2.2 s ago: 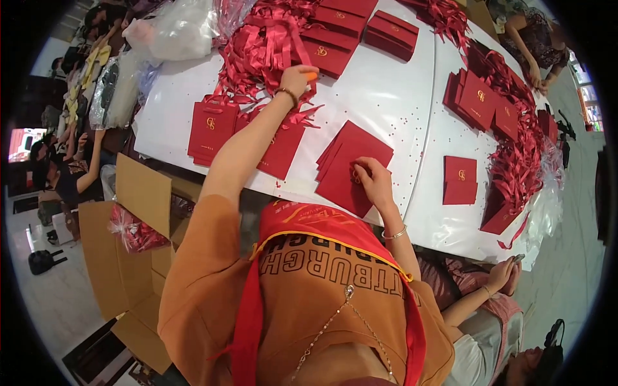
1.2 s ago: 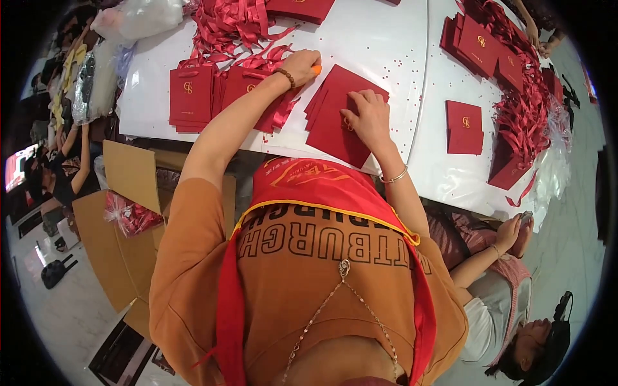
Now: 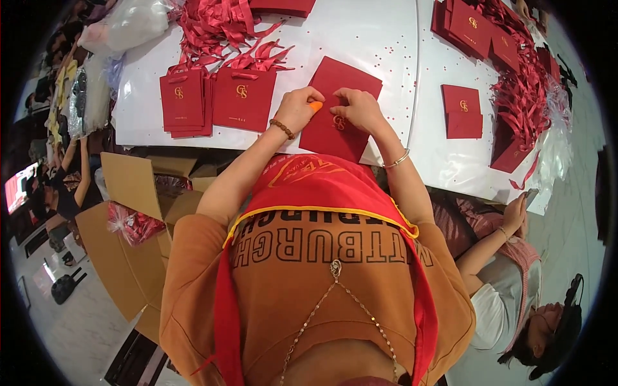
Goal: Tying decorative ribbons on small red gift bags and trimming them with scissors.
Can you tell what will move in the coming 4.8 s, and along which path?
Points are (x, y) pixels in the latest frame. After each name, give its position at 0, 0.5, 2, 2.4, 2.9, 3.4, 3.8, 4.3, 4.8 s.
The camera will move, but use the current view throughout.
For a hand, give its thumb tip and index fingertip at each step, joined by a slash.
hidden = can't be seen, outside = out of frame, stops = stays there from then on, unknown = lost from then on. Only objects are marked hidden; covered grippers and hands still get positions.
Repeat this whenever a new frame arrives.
red satin ribbon: (278, 114) (279, 116) (280, 115) (285, 118) (290, 122) (312, 126) (314, 119) (315, 122) (324, 86)
left hand: (318, 103)/(321, 97) (322, 98)/(326, 95) (327, 103)/(329, 87) (325, 103)/(324, 94) (322, 103)/(316, 104) (293, 93)/(286, 90) (323, 93)/(316, 90) (336, 94)/(330, 91) (339, 106)/(339, 102)
right hand: (333, 109)/(336, 96) (334, 110)/(336, 95) (334, 110)/(333, 96) (331, 112)/(331, 100) (327, 117)/(334, 107) (337, 107)/(343, 96) (334, 108)/(341, 99) (356, 117)/(363, 104) (348, 114)/(351, 104)

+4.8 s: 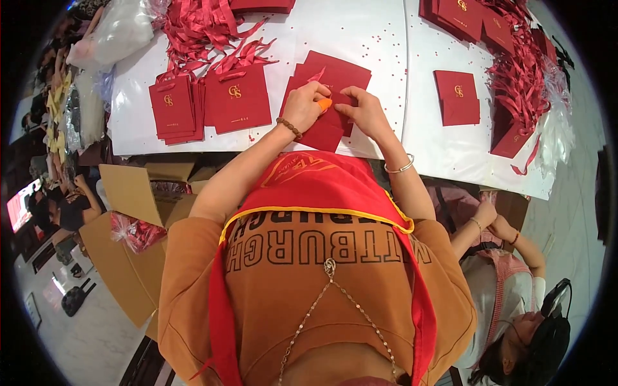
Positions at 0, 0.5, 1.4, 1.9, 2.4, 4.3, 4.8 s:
red gift bag with gold logo: (320, 122) (321, 124) (318, 125) (302, 128) (302, 128) (339, 111) (324, 117)
red satin ribbon: (312, 81) (287, 115) (312, 81) (292, 120) (294, 122) (337, 68) (326, 79)
left hand: (328, 100)/(329, 97) (329, 103)/(330, 99) (332, 103)/(331, 91) (315, 98)/(313, 100) (320, 92)/(312, 94) (318, 70)/(318, 66) (259, 31)/(256, 28)
right hand: (339, 107)/(342, 97) (339, 106)/(341, 95) (340, 110)/(342, 99) (324, 110)/(328, 99) (324, 112)/(328, 102) (375, 83)/(367, 75) (346, 97)/(356, 96)

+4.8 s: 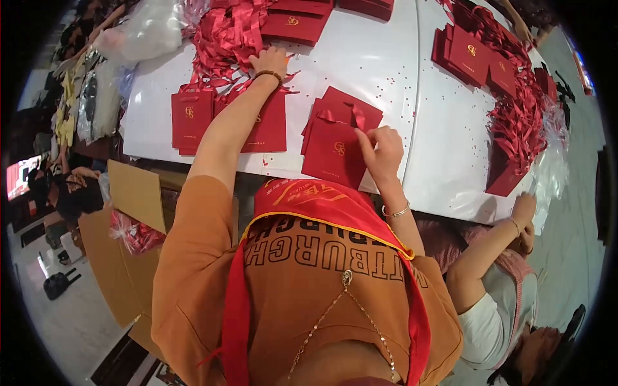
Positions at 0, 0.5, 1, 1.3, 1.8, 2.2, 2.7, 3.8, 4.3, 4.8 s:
red gift bag with gold logo: (337, 152) (337, 154) (340, 156) (339, 156) (338, 155) (338, 156) (339, 159) (331, 163) (337, 157) (334, 155)
red satin ribbon: (343, 116) (340, 113) (339, 112) (326, 112) (325, 108) (324, 110) (323, 113) (350, 119) (358, 115) (355, 113)
red satin ribbon: hidden (279, 92) (279, 111) (278, 111) (280, 111) (281, 111) (283, 115) (303, 144) (298, 113) (300, 115)
left hand: (285, 58)/(281, 55) (314, 107)/(319, 105) (322, 136)/(322, 136) (322, 134)/(322, 134) (326, 131)/(326, 129) (326, 130)/(327, 126) (331, 134)/(330, 130) (322, 135)/(319, 135) (283, 69)/(272, 72) (301, 74)/(292, 67)
right hand: (359, 135)/(368, 135) (339, 133)/(341, 124) (342, 116)/(347, 125) (337, 129)/(338, 125) (337, 135)/(335, 120) (336, 136)/(335, 122) (337, 136)/(334, 124) (330, 145)/(332, 139) (337, 137)/(342, 129) (334, 136)/(339, 130)

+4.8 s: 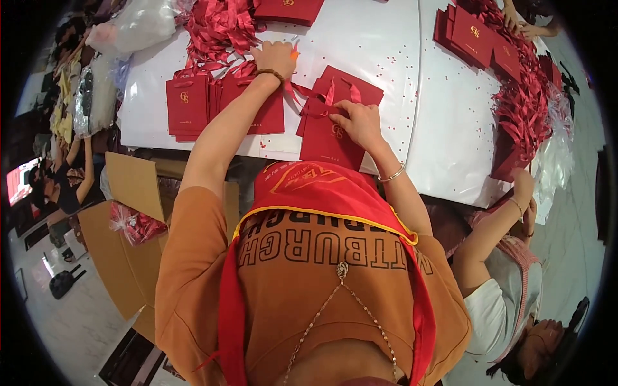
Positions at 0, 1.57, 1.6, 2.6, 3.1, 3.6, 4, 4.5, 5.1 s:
red satin ribbon: (353, 93) (347, 93) (347, 93) (348, 93) (349, 95) (340, 91) (340, 89) (336, 98) (341, 92)
red satin ribbon: (297, 96) (309, 99) (308, 99) (307, 100) (332, 125) (326, 141) (324, 142) (321, 135) (321, 133)
left hand: (297, 55)/(287, 49) (347, 118)/(341, 115) (346, 118)/(341, 115) (349, 119)/(345, 115) (328, 115)/(326, 107) (339, 109)/(330, 112) (339, 117)/(329, 116) (320, 87)/(307, 95) (341, 106)/(340, 104)
right hand: (333, 116)/(338, 110) (353, 121)/(360, 113) (353, 121)/(360, 113) (356, 122)/(355, 113) (356, 123)/(357, 113) (346, 126)/(346, 115) (346, 127)/(348, 118) stops

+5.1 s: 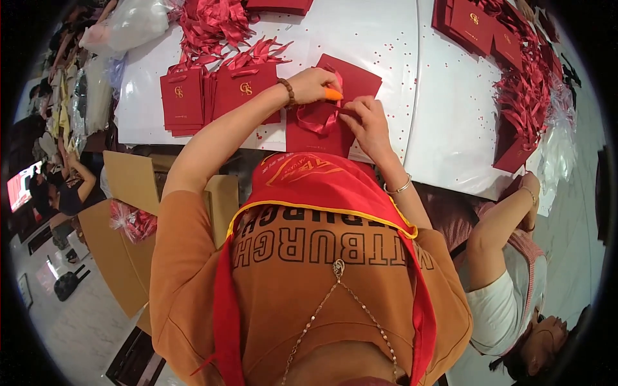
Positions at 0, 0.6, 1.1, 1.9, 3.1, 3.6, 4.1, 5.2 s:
red gift bag with gold logo: (320, 128) (324, 119) (315, 114) (242, 93) stops
red gift bag with gold logo: (351, 83) (351, 83) (351, 83) (351, 83) (351, 83) (351, 83) (351, 83) (327, 121)
red satin ribbon: (337, 80) (356, 69) (337, 60) (257, 57) hidden hidden hidden hidden
red satin ribbon: (318, 123) (331, 95) (327, 80) (244, 65) hidden hidden hidden hidden
bunch of red satin ribbons: (214, 27) (214, 27) (214, 27) (214, 27) outside (226, 2) (233, 9) (227, 23)
left hand: (338, 93)/(337, 92) (302, 39)/(302, 34) (306, 93)/(290, 71) (240, 23)/(238, 18) (241, 9)/(232, 7) (240, 4)/outside outside (315, 96)/(320, 90)
right hand: (346, 115)/(349, 105) (346, 113)/(359, 86) (341, 85)/(350, 75) (333, 100)/(343, 72) (334, 105)/(343, 77) (335, 104)/(344, 76) (334, 103)/(343, 76) (329, 98)/(336, 91)

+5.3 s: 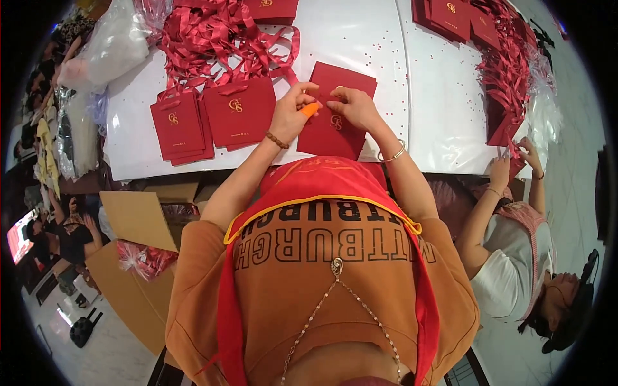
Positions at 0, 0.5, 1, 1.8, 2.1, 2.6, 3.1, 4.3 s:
red satin ribbon: (290, 75) (290, 76) (291, 81) (288, 82) (287, 86) (301, 120) (298, 121) (294, 104)
left hand: (314, 103)/(318, 97) (320, 101)/(322, 102) (323, 104)/(322, 102) (318, 108)/(318, 105) (323, 106)/(320, 101) (316, 101)/(311, 97) (313, 112)/(305, 113) (292, 55)/(279, 58)
right hand: (330, 103)/(332, 96) (333, 107)/(333, 96) (331, 110)/(330, 96) (328, 110)/(325, 98) (327, 111)/(324, 101) (325, 117)/(329, 110) (323, 121)/(324, 113) (329, 110)/(336, 100)

